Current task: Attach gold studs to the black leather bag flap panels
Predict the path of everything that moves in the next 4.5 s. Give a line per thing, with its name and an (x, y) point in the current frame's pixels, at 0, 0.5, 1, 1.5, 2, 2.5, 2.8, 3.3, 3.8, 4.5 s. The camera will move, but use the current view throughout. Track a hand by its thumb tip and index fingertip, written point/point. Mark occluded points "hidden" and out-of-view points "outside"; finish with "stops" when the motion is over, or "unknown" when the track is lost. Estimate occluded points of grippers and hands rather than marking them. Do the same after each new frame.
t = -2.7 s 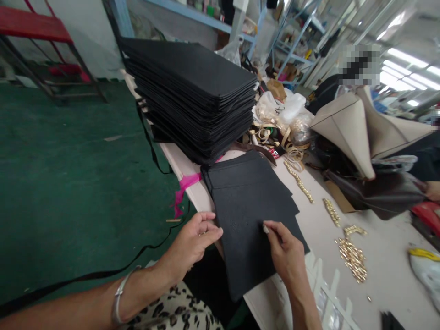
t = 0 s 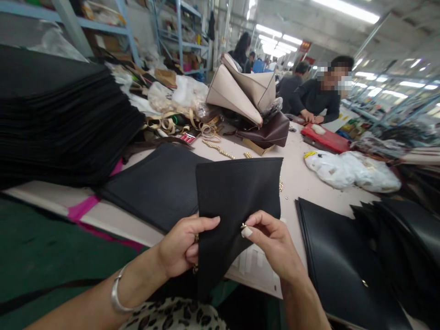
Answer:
black leather flap panel: (235, 207) (232, 204) (229, 208) (250, 188) (255, 210) (247, 221) (250, 216) (245, 216) (243, 219) (238, 215)
left hand: (221, 220)/(205, 243) (214, 217)/(196, 244) (221, 225)/(220, 230) (241, 220)/(250, 209) (230, 243)/(252, 227) (230, 258)/(249, 240) (235, 262)/(246, 239) (243, 269)/(249, 240) (243, 269)/(246, 240) (245, 271)/(245, 241)
right hand: (242, 228)/(246, 231) (236, 225)/(240, 227) (240, 226)/(247, 229) (253, 210)/(257, 218) unknown

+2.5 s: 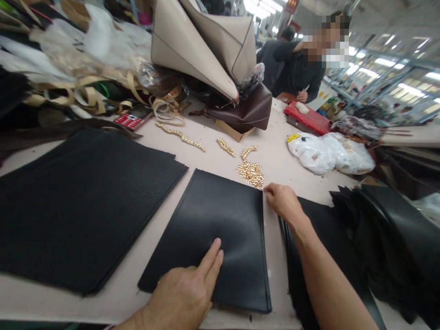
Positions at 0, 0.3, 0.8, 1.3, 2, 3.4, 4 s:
black leather flap panel: (214, 240) (218, 236) (213, 239) (211, 244) (207, 238) (207, 228) (212, 234)
left hand: (192, 294)/(221, 258) (199, 301)/(215, 262) (207, 313)/(218, 266) (208, 312)/(213, 269) (210, 316)/(211, 271) (205, 308)/(214, 270) (201, 302)/(214, 269)
right hand: (268, 193)/(262, 191) (270, 196)/(265, 191) (269, 197)/(267, 196) (266, 199)/(267, 201) (217, 252)/(216, 253) (222, 248)/(222, 252) (251, 230)/(259, 221)

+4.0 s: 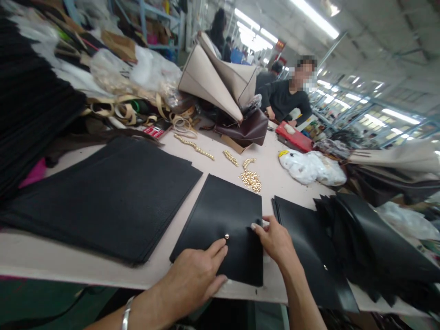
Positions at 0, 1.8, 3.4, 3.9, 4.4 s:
black leather flap panel: (225, 225) (288, 232) stops
black leather flap panel: (110, 200) (110, 200) (103, 228) (146, 230) (162, 239)
gold stud: hidden (139, 276) hidden (162, 213) (169, 234)
left hand: (220, 276)/(228, 251) (138, 290)/(167, 240) unknown
right hand: (255, 223)/(260, 218) (145, 288)/(133, 301) (155, 215)/(146, 210) (162, 215)/(162, 212) (165, 234)/(169, 233)

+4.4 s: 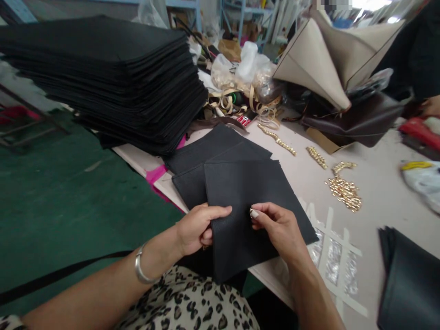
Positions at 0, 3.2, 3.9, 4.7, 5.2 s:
black leather flap panel: (247, 213) hidden (293, 231) (291, 228) (292, 228)
gold stud: (252, 211) hidden (294, 252) stops
right hand: (251, 210)/(250, 211) (330, 186)/(325, 185) (300, 251)/(294, 249) (299, 249)/(296, 255) (300, 250)/(299, 253)

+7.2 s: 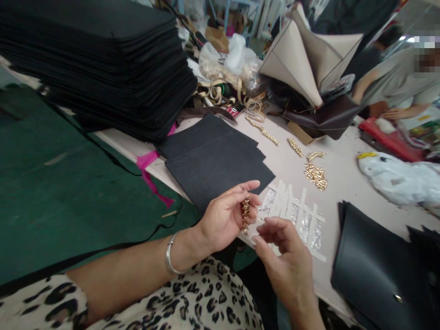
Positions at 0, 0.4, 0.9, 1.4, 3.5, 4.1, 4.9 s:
strip of gold studs: (245, 213) (245, 209) (253, 226) (250, 228) (194, 212) (167, 195) hidden
left hand: (248, 194)/(256, 186) (242, 194)/(253, 191) (260, 224)/(255, 234) (260, 220)/(261, 230) (206, 198)/(215, 204) (189, 187)/(194, 186) (206, 180)/(200, 193)
right hand: (257, 235)/(264, 222) (255, 225)/(254, 218) (260, 229)/(256, 222) (264, 227)/(256, 214) (218, 207)/(217, 211) (218, 172)/(221, 173) (214, 178)/(217, 181)

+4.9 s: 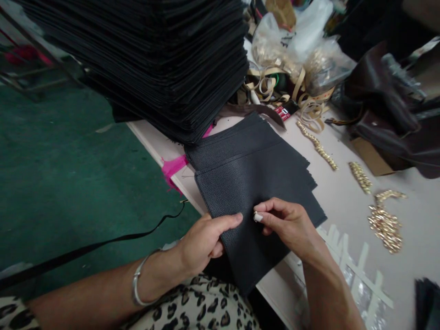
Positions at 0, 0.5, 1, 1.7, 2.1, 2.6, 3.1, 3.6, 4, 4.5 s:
black leather flap panel: (258, 215) (256, 209) (320, 264) (307, 263) (301, 262) (320, 258) (320, 255) (319, 250) (318, 254) (377, 325)
gold stud: (255, 214) hidden hidden hidden hidden (319, 282) (315, 279) (315, 276) (315, 274) outside
left hand: (244, 218)/(233, 231) (267, 252)/(262, 227) (288, 301)/(321, 275) unknown
right hand: (254, 214)/(254, 214) (266, 224)/(276, 220) (372, 295)/(358, 283) unknown

